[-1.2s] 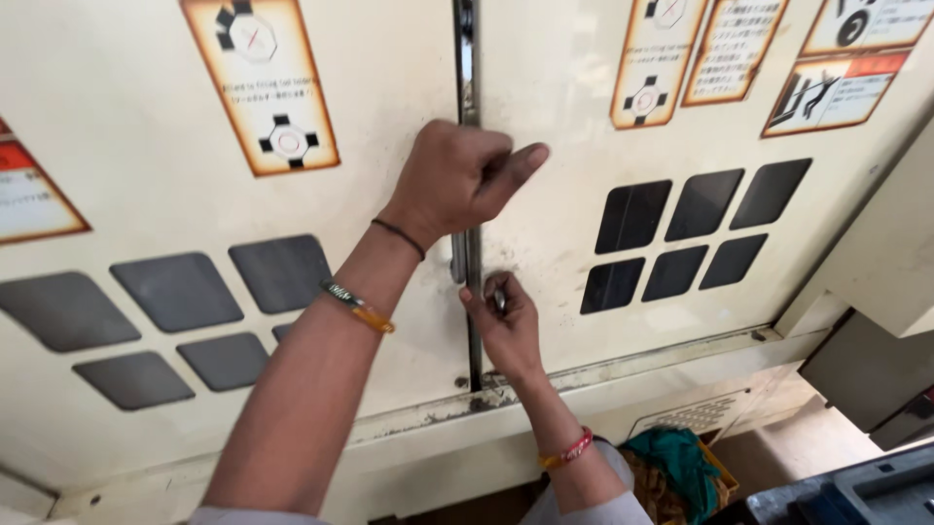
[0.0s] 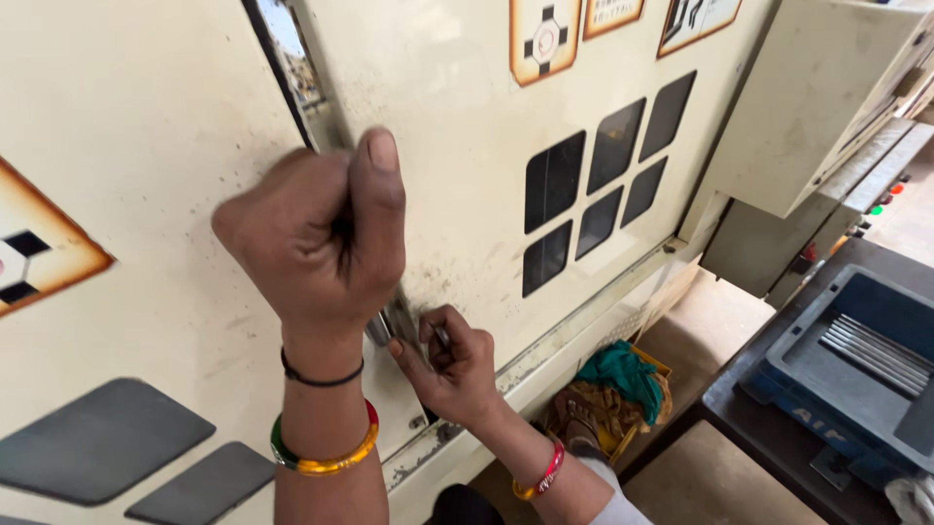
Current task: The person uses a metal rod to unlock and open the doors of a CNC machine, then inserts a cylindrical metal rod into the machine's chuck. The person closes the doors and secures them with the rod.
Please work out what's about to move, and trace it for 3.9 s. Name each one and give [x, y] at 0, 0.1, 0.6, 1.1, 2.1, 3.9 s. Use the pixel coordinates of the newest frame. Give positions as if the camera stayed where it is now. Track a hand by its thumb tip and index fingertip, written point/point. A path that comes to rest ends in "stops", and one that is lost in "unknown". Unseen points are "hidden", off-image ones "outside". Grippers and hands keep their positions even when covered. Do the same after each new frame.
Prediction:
small cylindrical metal rod: [441, 337] [441, 337] [428, 339] [421, 341] [428, 316] [437, 328]
left hand: [370, 136]/[356, 231] [369, 139]/[355, 235] [339, 136]/[336, 225] [304, 97]/[319, 195] [372, 113]/[362, 178] [389, 162]/[359, 225]
right hand: [396, 341]/[425, 340] [396, 341]/[425, 343] [384, 347]/[413, 341] [373, 356]/[403, 349] [393, 338]/[414, 321] [398, 354]/[420, 329]

